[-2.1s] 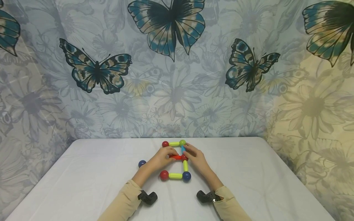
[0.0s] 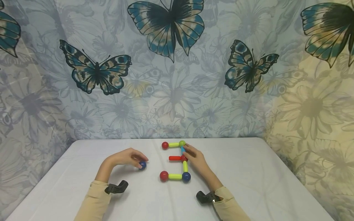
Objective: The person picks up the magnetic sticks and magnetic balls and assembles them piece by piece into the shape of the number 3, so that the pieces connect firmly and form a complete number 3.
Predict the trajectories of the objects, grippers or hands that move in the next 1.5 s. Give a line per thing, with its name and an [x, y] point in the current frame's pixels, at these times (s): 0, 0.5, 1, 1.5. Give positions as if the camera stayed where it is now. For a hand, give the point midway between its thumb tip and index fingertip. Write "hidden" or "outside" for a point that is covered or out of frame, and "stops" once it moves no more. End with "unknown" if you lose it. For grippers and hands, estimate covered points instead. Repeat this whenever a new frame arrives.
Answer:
dark blue magnetic ball: [143, 165] [146, 162] [153, 158] [161, 158]
left hand: [149, 165] [152, 162] [159, 158] [166, 158]

